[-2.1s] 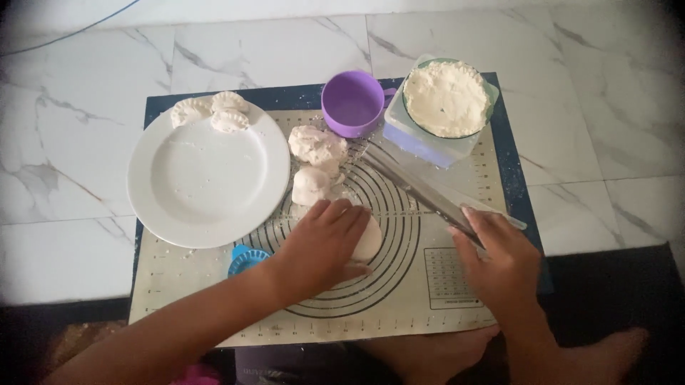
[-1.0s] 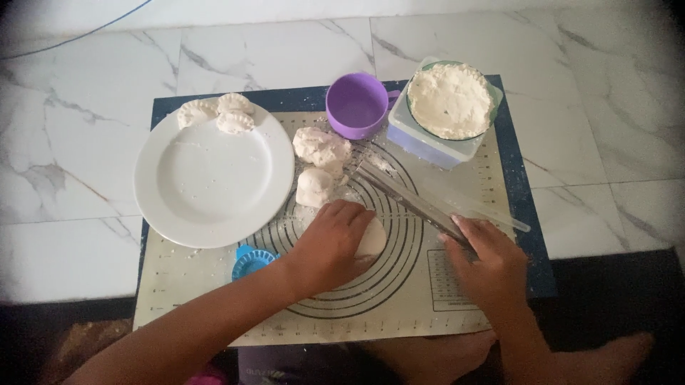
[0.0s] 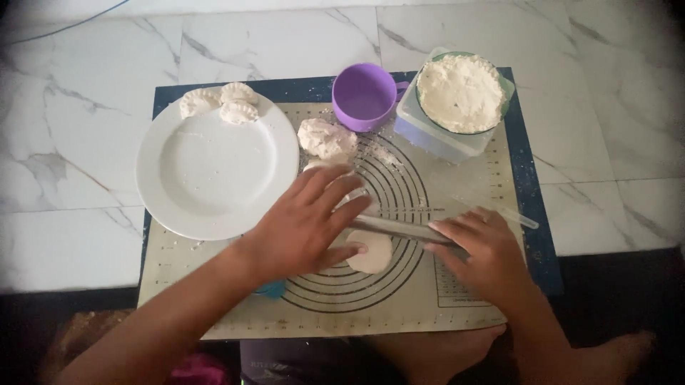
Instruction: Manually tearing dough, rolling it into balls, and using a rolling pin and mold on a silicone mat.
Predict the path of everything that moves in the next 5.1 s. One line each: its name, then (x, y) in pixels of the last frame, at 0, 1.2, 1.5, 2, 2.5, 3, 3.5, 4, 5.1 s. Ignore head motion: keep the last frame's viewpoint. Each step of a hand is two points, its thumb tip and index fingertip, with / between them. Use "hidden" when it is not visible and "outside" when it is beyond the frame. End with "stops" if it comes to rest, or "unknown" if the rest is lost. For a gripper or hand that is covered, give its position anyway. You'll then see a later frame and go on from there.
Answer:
metal rolling pin: (405, 230) (400, 260) (401, 271) (395, 283) (415, 229) (409, 213) (409, 199) (408, 209) (450, 204)
left hand: (364, 246)/(368, 197) (357, 309)/(367, 246) (350, 338)/(367, 274) (362, 313)/(367, 259) (393, 237)/(408, 210) (378, 209)/(385, 199) (361, 196)/(370, 183) (364, 194)/(367, 187) (337, 176)/(337, 160)
right hand: (431, 249)/(434, 225) (412, 278)/(412, 240) (425, 293)/(415, 265) (427, 298)/(419, 276) (447, 246)/(441, 220) (425, 224)/(424, 206) (422, 211)/(422, 193) (420, 219)/(417, 202) (478, 236)/(483, 212)

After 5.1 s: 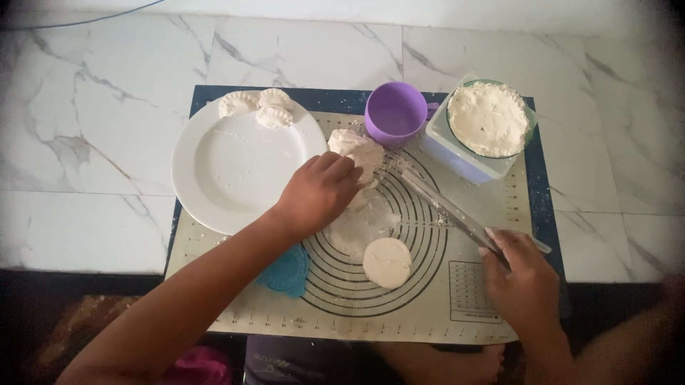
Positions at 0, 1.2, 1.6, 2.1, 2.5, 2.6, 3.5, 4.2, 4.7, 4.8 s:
metal rolling pin: (462, 220) (472, 232) stops
left hand: (360, 185)/(360, 170) (350, 174)/(352, 157) (335, 172)/(333, 155) (329, 167)/(324, 148) (332, 169)/(331, 150) (330, 168)/(333, 153) stops
right hand: (488, 253)/(494, 231) (341, 267)/(368, 222) (358, 264)/(359, 224) (361, 289)/(376, 233) (366, 284)/(369, 241) (367, 291)/(374, 247) (383, 273)/(380, 250) (370, 206)/(363, 181) (375, 211)/(370, 182) (373, 210)/(370, 180)

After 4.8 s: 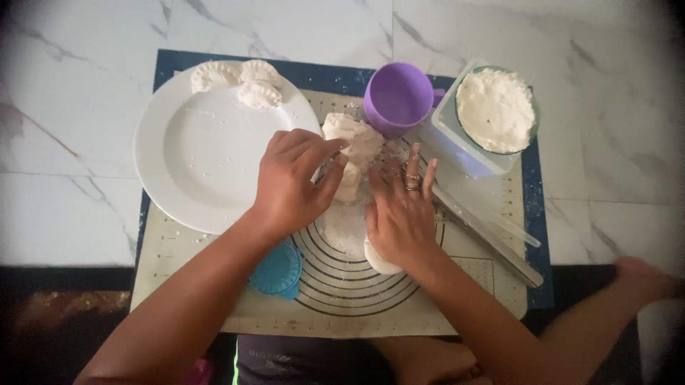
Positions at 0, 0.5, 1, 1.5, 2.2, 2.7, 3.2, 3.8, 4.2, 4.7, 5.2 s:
right hand: (373, 199)/(370, 167) (384, 183)/(379, 154) (388, 188)/(374, 156) (391, 191)/(380, 161) (388, 198)/(382, 163) (383, 201)/(377, 167) (380, 204)/(368, 176) (372, 204)/(363, 174) (393, 198)/(385, 172) (393, 186)/(380, 155) (392, 172)/(376, 150)

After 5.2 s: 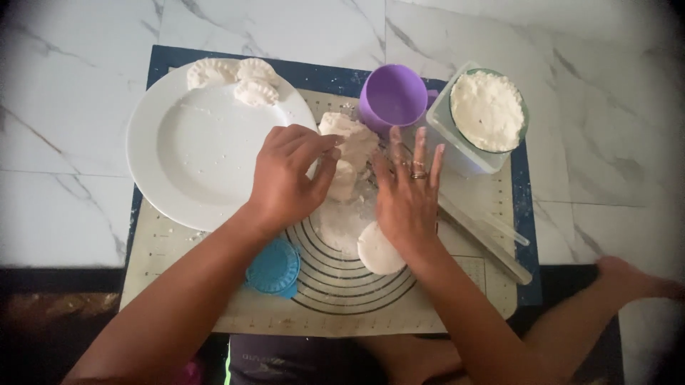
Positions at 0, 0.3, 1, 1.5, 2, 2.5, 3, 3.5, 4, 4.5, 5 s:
left hand: (333, 148)/(339, 140) (334, 156)/(343, 146) (332, 150)/(341, 143) (331, 151)/(341, 143) (332, 151)/(338, 144) (331, 149)/(340, 142) (329, 150)/(336, 143) (321, 147)/(328, 140) (314, 136)/(324, 131) stops
right hand: (387, 172)/(372, 150) (378, 165)/(369, 144) (382, 174)/(380, 144) (379, 185)/(370, 154) (447, 198)/(471, 157) (411, 200)/(410, 161) (386, 208)/(357, 187) (370, 197)/(348, 170) (355, 266)/(374, 212) (355, 257)/(371, 219) (378, 261)/(375, 228)

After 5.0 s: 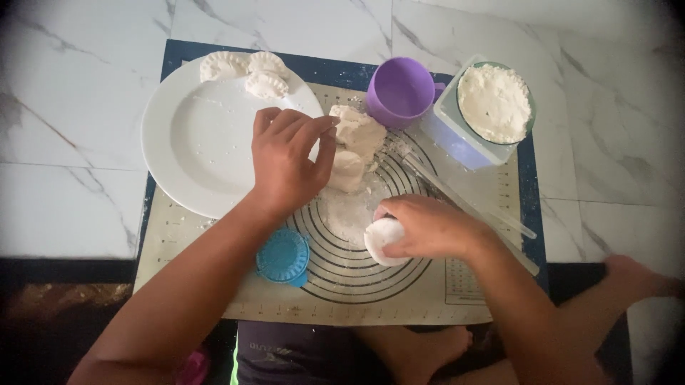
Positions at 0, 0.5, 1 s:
right hand: (385, 251)/(382, 219) (394, 257)/(385, 223) (366, 268)/(363, 231)

